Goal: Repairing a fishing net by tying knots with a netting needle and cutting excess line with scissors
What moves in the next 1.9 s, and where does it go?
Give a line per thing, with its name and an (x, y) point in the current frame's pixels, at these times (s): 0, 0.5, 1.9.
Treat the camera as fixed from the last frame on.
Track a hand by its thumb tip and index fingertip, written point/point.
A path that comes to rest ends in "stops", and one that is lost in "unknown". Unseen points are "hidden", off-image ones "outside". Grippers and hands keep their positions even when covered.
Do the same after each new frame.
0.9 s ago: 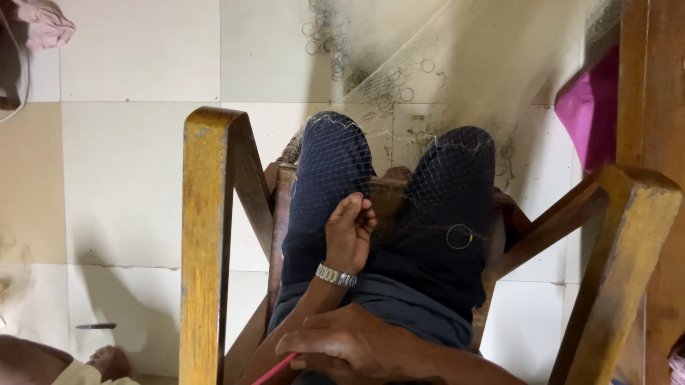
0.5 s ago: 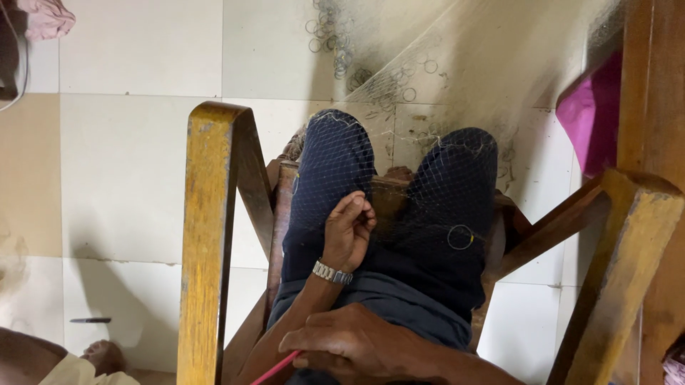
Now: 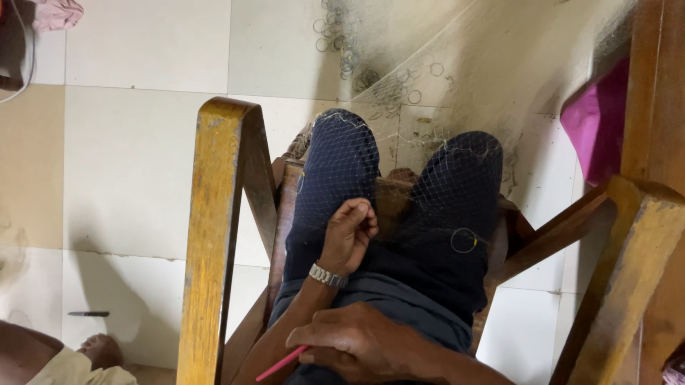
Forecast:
pink netting needle: (285, 361) (283, 374) (394, 216)
right hand: (300, 358)/(286, 342) (295, 371)/(281, 354) (411, 221)/(407, 217)

